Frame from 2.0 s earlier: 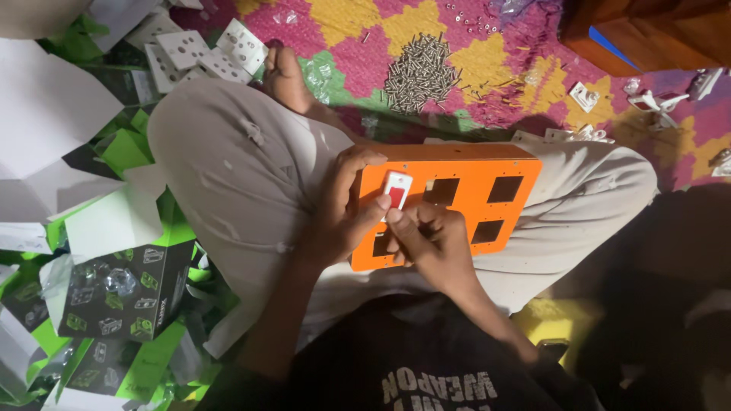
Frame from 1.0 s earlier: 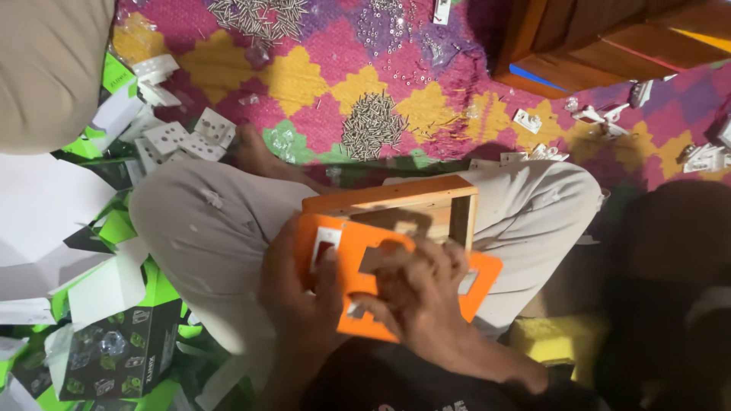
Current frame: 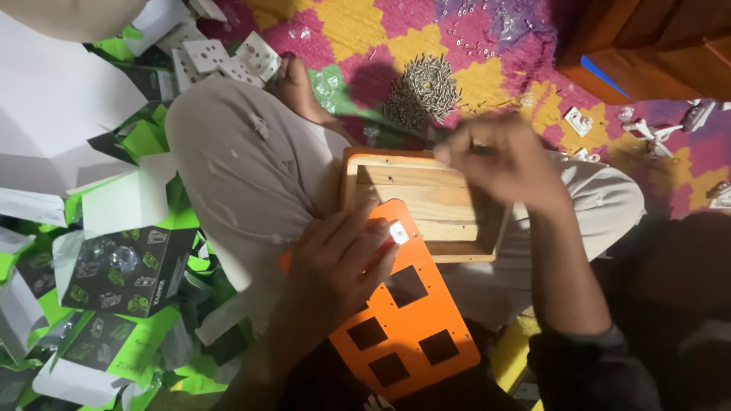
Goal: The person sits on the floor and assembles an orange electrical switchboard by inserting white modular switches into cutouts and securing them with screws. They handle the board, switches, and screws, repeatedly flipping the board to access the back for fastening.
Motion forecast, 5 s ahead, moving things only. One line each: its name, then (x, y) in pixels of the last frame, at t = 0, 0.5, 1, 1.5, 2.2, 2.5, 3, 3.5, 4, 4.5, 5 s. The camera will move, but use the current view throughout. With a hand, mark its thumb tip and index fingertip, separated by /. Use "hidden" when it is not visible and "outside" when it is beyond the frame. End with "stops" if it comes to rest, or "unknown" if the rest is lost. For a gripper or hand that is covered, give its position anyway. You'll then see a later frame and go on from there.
orange switchboard panel with cutouts: (388, 306) (393, 314) (398, 317) (385, 306) (318, 285) (297, 278) (361, 261) (343, 241) (355, 201) (360, 211) (389, 220)
white and red switch module: (391, 239) (401, 227) (390, 260) (378, 237) (318, 237) (299, 237) (368, 232) (367, 180) (363, 119) (384, 133) (401, 141)
wooden box with orange sides: (425, 205) (425, 205) (425, 205) (429, 203) (608, 216) (645, 341) (554, 299) (608, 294) stops
left hand: (391, 254)/(383, 229) (407, 258)/(401, 233) (417, 284)/(405, 245) (412, 319)/(400, 226) (249, 232)/(245, 196) (288, 238)/(283, 222) (380, 172)/(375, 148) (365, 165)/(368, 142) (351, 133)/(364, 111) (370, 109)/(389, 81) (386, 141)/(399, 118)
right hand: (441, 160)/(452, 165) (419, 244)/(428, 248) (401, 256)/(399, 225) (450, 176)/(466, 153) (656, 272)/(668, 269) (685, 395)/(678, 400) (567, 325)/(580, 327) (600, 200)/(608, 188) outside outside (419, 145)/(420, 142)

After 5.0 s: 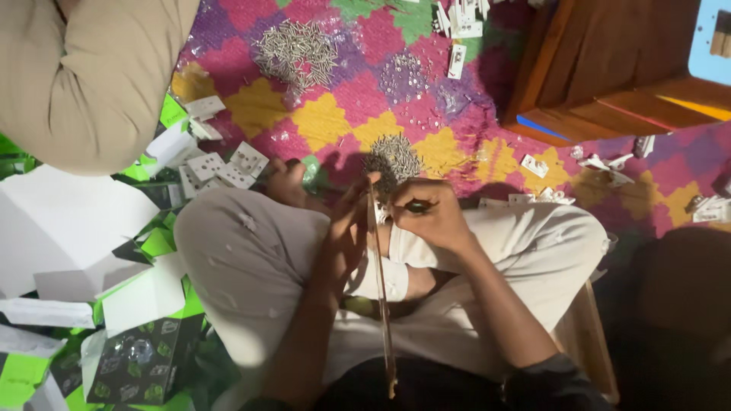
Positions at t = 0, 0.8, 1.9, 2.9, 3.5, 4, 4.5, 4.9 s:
orange switchboard panel with cutouts: (380, 285) (370, 282) (374, 285) (373, 288) (375, 292) (402, 288) (384, 273) (343, 174)
white and red switch module: (380, 212) (377, 217) (368, 215) (374, 214) (378, 217) (371, 208) (363, 198) (358, 190)
left hand: (366, 214)/(375, 192) (363, 214)/(376, 187) (363, 210)/(365, 189) (361, 198)/(367, 180) (363, 203)/(375, 189) (368, 206)/(372, 184) (355, 193)/(359, 176) (340, 183)/(352, 169)
right hand: (397, 213)/(397, 211) (385, 210)/(379, 205) (374, 205)/(371, 203) (382, 202)/(377, 208) (379, 203)/(375, 208) (386, 181)/(378, 199) (370, 191)/(364, 198) (387, 167)/(390, 161)

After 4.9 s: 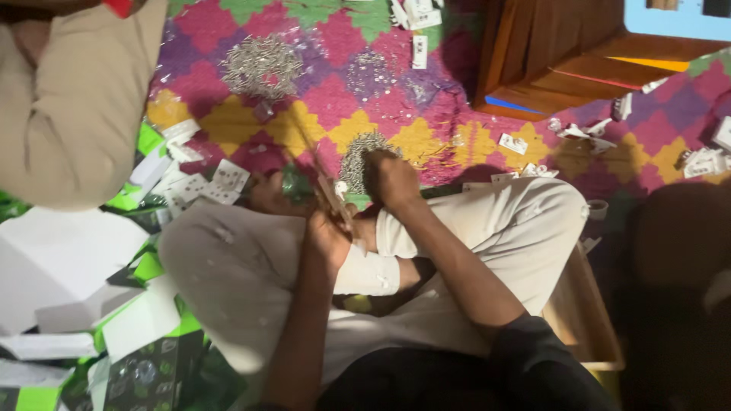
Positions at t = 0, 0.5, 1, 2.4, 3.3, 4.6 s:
orange switchboard panel with cutouts: (323, 177) (374, 142) (384, 164) (384, 169) (401, 188) (318, 155)
white and red switch module: (340, 191) (328, 185) (351, 189) (334, 192) (361, 221) (304, 209)
left hand: (321, 186)/(333, 171) (324, 187)/(310, 167) (352, 192)/(337, 167) (340, 202)/(306, 169) (352, 233)/(361, 217) (279, 201)/(289, 189)
right hand: (367, 164)/(370, 158) (441, 137)/(441, 132) (372, 202)/(364, 197) (421, 179)/(422, 165) (432, 183)/(421, 177) (385, 86)/(391, 87)

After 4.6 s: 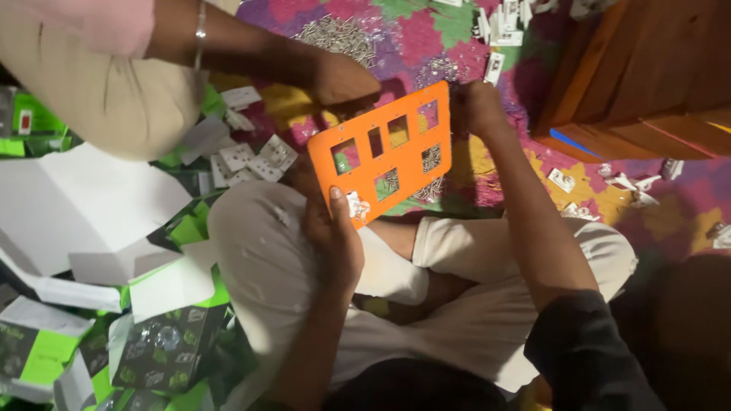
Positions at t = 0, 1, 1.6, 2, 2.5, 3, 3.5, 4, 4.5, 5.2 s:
orange switchboard panel with cutouts: (383, 154) (418, 179) (439, 191) (448, 193) (457, 201) (451, 199) (454, 199) stops
white and red switch module: (356, 205) (391, 223) (414, 248) hidden hidden hidden hidden hidden hidden hidden
left hand: (335, 192)/(343, 182) (380, 204)/(383, 208) (409, 232)/(409, 228) (417, 233)/(420, 230) (430, 246)/(428, 239) (427, 240)/(421, 228) (430, 242)/(427, 235) (428, 249)/(425, 238) (433, 252)/(430, 244) (432, 251)/(429, 248)
right hand: (447, 96)/(453, 97) (403, 212)/(402, 210) (417, 229)/(413, 231) (429, 229)/(424, 233) (437, 243)/(432, 243) (432, 242)/(431, 238) (432, 239)/(428, 241) (432, 249)/(429, 245) (434, 248)/(431, 247) (439, 253)/(438, 248)

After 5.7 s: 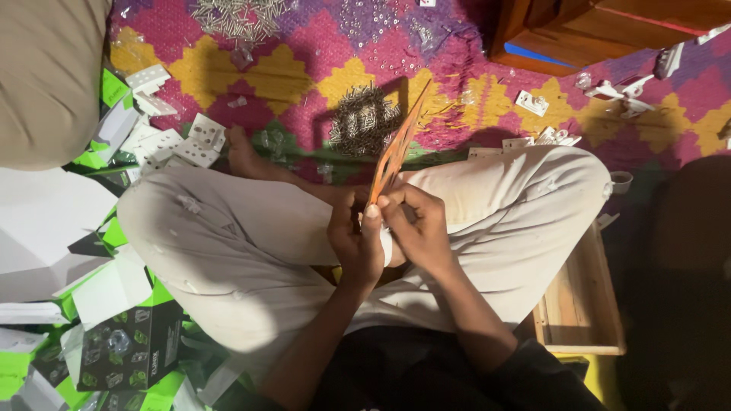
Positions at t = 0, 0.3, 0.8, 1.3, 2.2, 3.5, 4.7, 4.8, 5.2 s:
orange switchboard panel with cutouts: (397, 146) (397, 145) (397, 147) (397, 145) (393, 140) (233, 86) (240, 83) (275, 88) (346, 113)
white and red switch module: hidden hidden hidden hidden hidden (238, 165) (259, 156) (285, 160) (347, 193)
left hand: (373, 206)/(376, 201) (373, 206)/(375, 202) (374, 206)/(374, 196) (376, 198)/(373, 186) (367, 189)/(368, 179) (195, 159)/(219, 155) (229, 149)/(235, 136) (258, 150)/(265, 142) (327, 180)/(328, 172)
right hand: (384, 202)/(384, 206) (383, 205)/(383, 203) (385, 208)/(388, 197) (387, 201)/(387, 193) (379, 195)/(379, 197) (451, 74)/(455, 63) (391, 45)/(387, 42) (384, 87)/(383, 84) (347, 171)/(344, 167)

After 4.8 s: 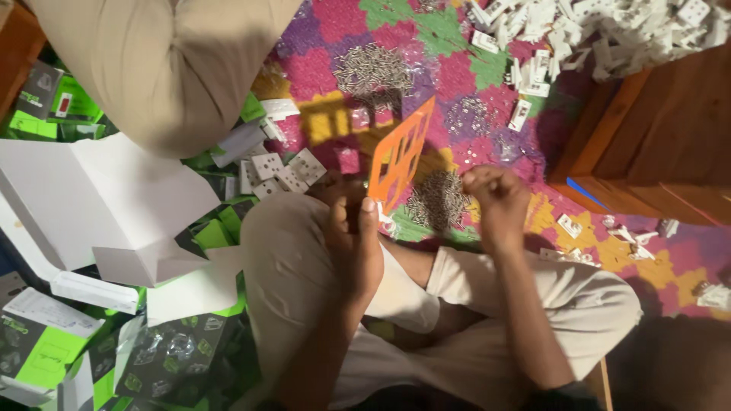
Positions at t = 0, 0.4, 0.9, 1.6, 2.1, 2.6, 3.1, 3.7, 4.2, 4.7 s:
orange switchboard panel with cutouts: (400, 160) (457, 201) (454, 211) (467, 222) (478, 225) (470, 218) (467, 219) (467, 220) (412, 189) (369, 164)
white and red switch module: (384, 219) (434, 265) (434, 272) (434, 281) (450, 286) (458, 280) hidden hidden (382, 249) (350, 221)
left hand: (368, 204)/(368, 198) (423, 250)/(421, 242) (419, 257)/(413, 248) (423, 262)/(421, 259) (444, 273)/(438, 266) (431, 265)/(428, 257) (440, 269)/(429, 263) (436, 273)/(427, 261) (363, 230)/(363, 246) (328, 202)/(330, 196)
right hand: (469, 183)/(472, 181) (433, 245)/(430, 240) (441, 265)/(437, 257) (441, 255)/(438, 262) (458, 263)/(451, 264) (443, 270)/(446, 269) (445, 269)/(447, 263) (448, 270)/(452, 265) (472, 240)/(473, 237) (496, 150)/(492, 147)

